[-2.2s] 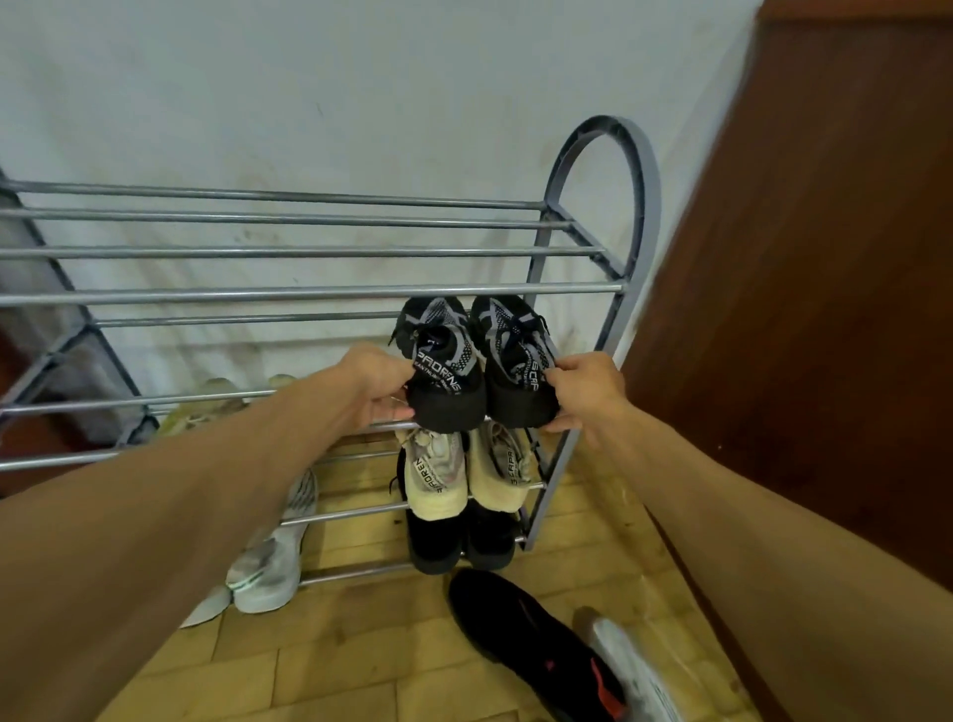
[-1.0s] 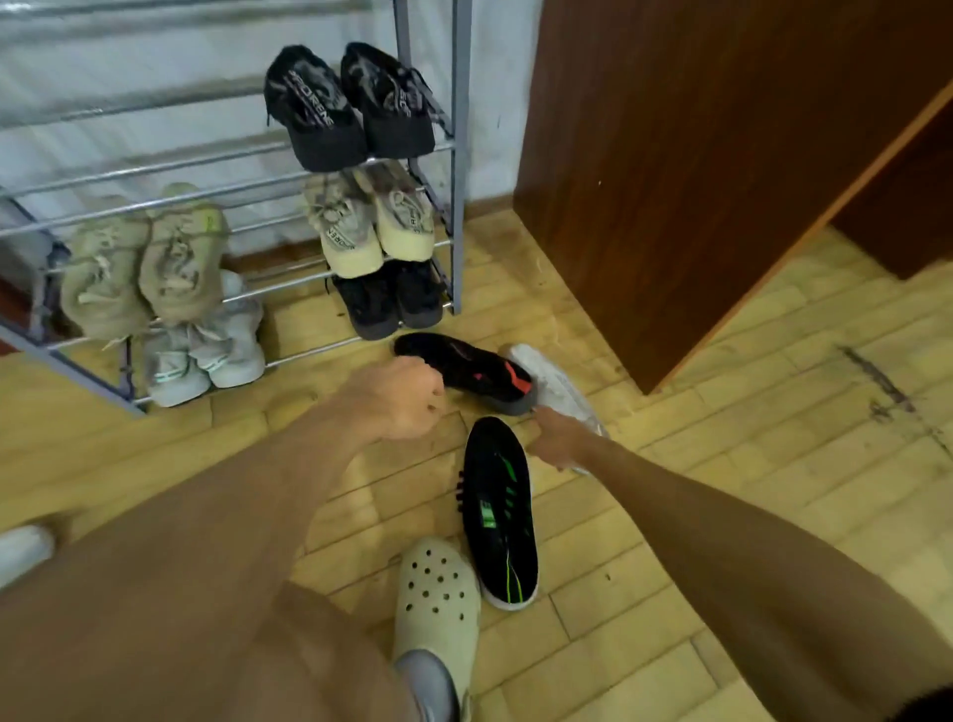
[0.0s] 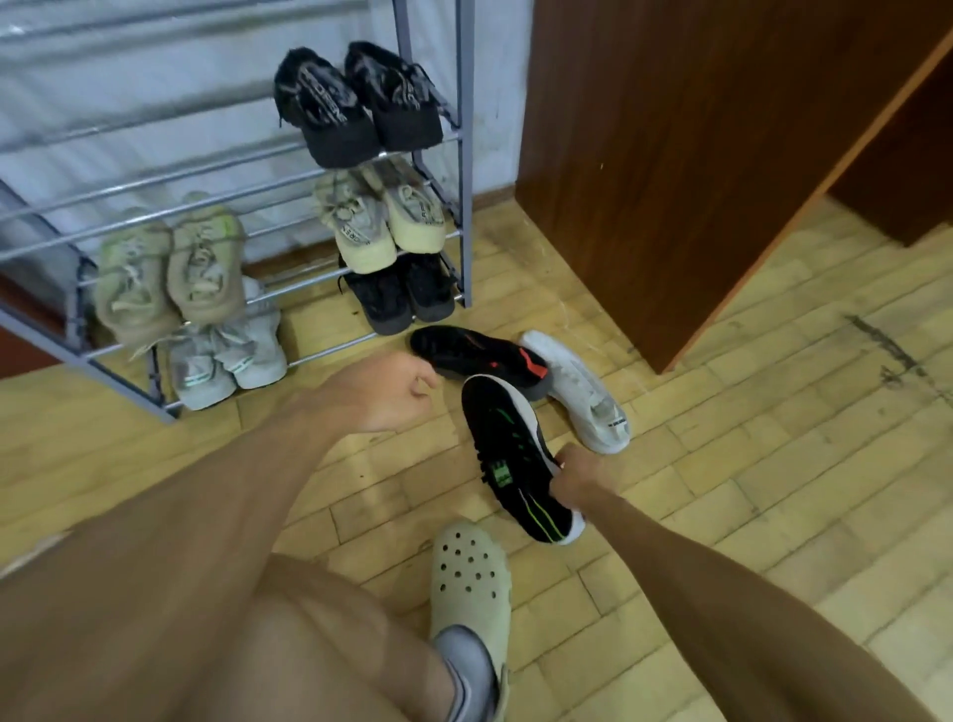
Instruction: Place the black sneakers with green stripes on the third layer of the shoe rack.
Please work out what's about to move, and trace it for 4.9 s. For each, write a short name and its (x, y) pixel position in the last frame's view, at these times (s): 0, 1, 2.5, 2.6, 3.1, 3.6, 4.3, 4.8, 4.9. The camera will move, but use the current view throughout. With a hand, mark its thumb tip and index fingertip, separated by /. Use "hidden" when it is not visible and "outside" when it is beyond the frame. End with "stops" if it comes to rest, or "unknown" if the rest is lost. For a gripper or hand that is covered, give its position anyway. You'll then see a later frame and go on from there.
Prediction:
black sneaker with green stripes: (520, 457) outside (140, 657) (138, 614) (194, 314) (179, 148) (149, 151) (156, 141) (156, 141)
black sneaker with green stripes: hidden outside outside outside outside (25, 199) (58, 178) stops
left hand: (427, 396)/(442, 385) outside outside outside outside outside outside/(11, 189) (143, 162)/(144, 140) (258, 196)/(262, 186)
right hand: (559, 481)/(561, 466) outside (166, 588)/(171, 579) (152, 547)/(171, 516) (291, 338)/(296, 326) (209, 168)/(227, 168) (170, 175)/(170, 189) (315, 238)/(319, 240) (385, 264)/(389, 267)

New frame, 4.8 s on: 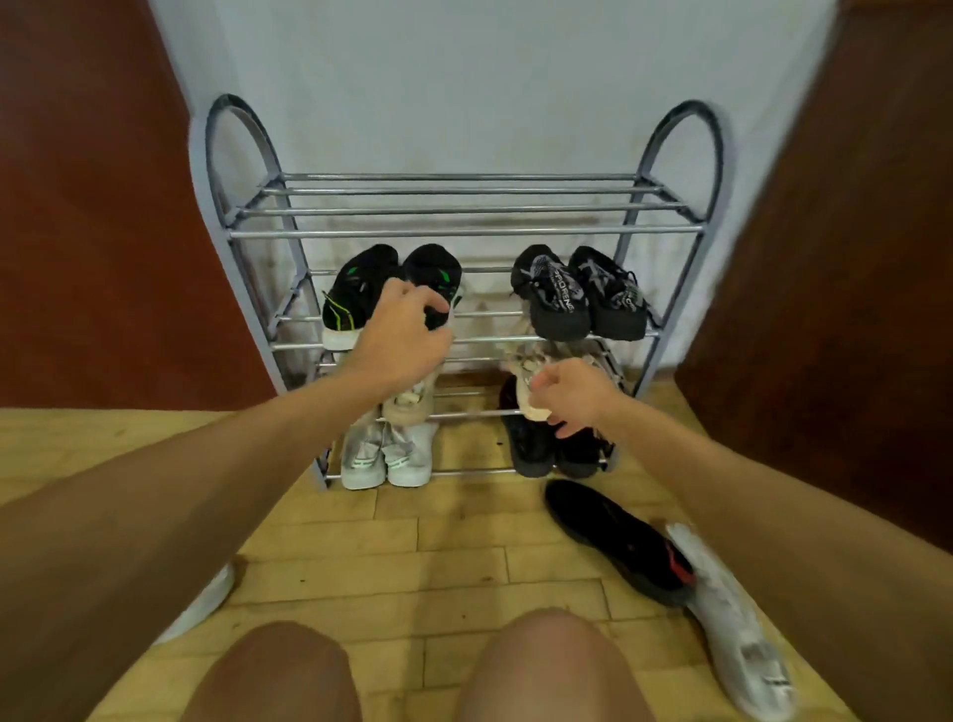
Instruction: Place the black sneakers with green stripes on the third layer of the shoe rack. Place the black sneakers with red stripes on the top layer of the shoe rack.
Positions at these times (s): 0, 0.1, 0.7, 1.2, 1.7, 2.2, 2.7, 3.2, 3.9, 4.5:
black sneaker with red stripes: (618, 539) (618, 539) (618, 539) (606, 554) (610, 574) (423, 349) (62, 369) (2, 703) outside outside
left hand: (446, 324)/(448, 307) (513, 363)/(513, 354) (613, 550)/(609, 552) (552, 577)/(548, 581) (570, 599)/(572, 593) (443, 380)/(422, 387) outside outside outside outside
right hand: (532, 398)/(530, 397) (584, 436)/(582, 436) (704, 567)/(723, 582) (663, 591)/(677, 595) (681, 631)/(682, 623) (534, 463)/(515, 441) outside/(62, 425) outside outside outside

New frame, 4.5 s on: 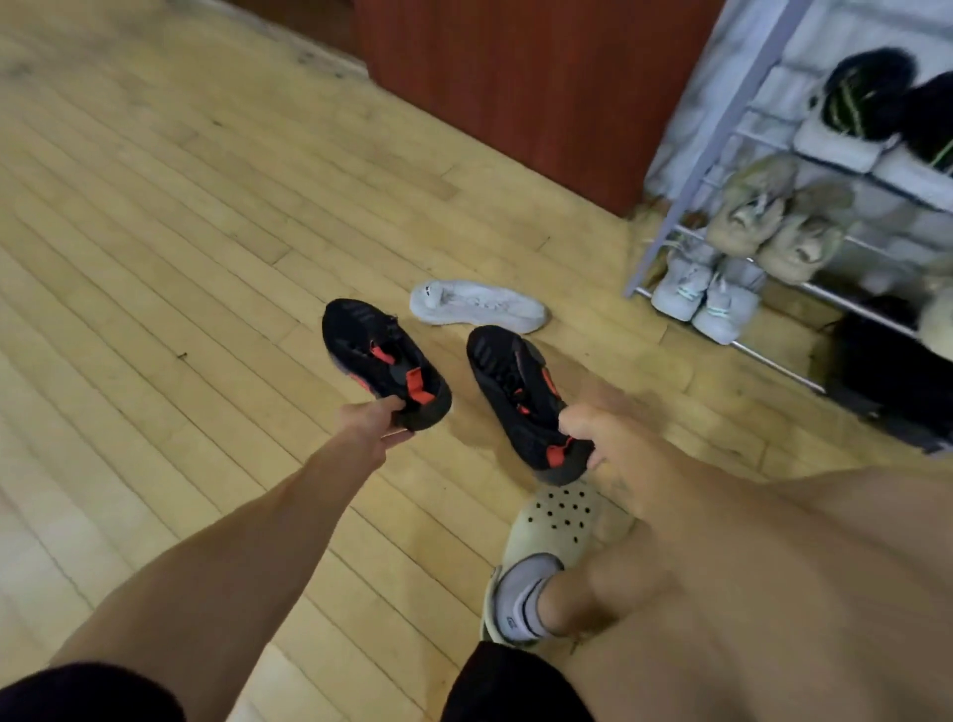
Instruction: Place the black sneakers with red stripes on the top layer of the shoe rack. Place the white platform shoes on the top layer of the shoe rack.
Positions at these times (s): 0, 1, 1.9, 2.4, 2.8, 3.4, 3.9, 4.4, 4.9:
black sneaker with red stripes: (529, 403) outside outside stops
black sneaker with red stripes: (386, 362) outside outside outside stops
white platform shoe: (478, 305) (478, 305) (478, 305) (478, 305) (478, 305) (481, 314) (483, 334) (652, 239) outside
left hand: (407, 407)/(401, 406) outside outside (729, 53)/(713, 64) (532, 207)/(529, 211) (455, 289)/(443, 281) (455, 334)/(450, 324) (633, 272)/(614, 267) outside
right hand: (561, 425)/(567, 423) outside outside (854, 111)/(819, 147) (613, 238)/(606, 245) (561, 331)/(556, 327) (587, 345)/(583, 356) (704, 266)/(713, 286) outside

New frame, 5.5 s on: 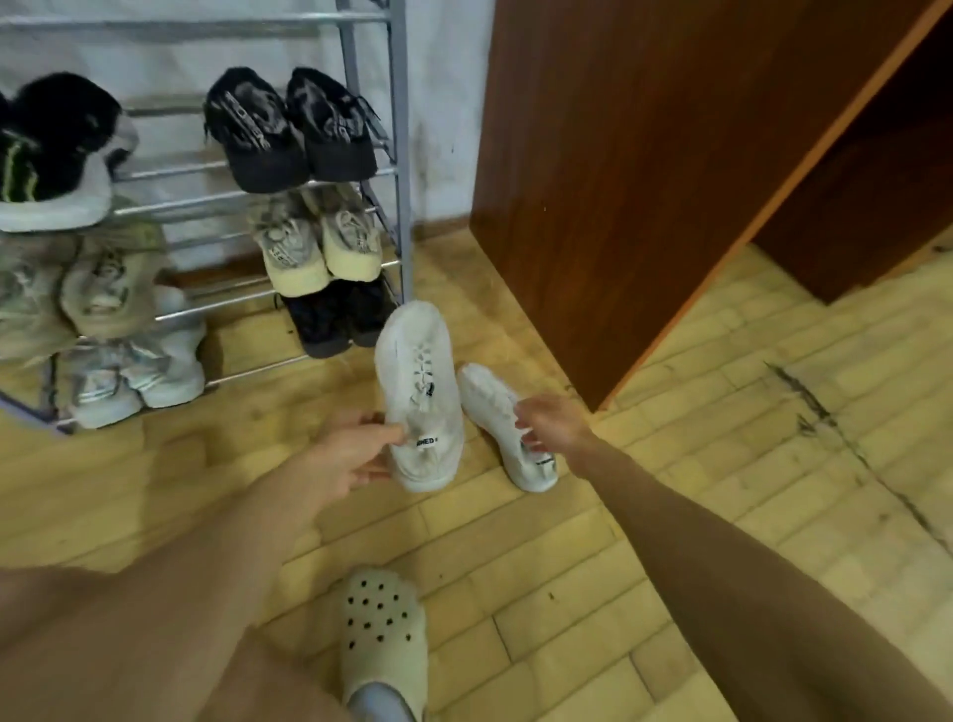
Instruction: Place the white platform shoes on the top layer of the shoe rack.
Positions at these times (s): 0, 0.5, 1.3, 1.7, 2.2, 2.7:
white platform shoe: (420, 395) (438, 423) (435, 417) (391, 193) outside outside
white platform shoe: (506, 426) (507, 430) (502, 451) (500, 237) outside outside
left hand: (409, 442)/(412, 434) (421, 463)/(425, 450) (429, 479)/(424, 462) (358, 301)/(358, 264) outside outside
right hand: (517, 408)/(512, 415) (515, 456)/(544, 454) (505, 520)/(507, 510) (506, 344)/(502, 317) outside outside

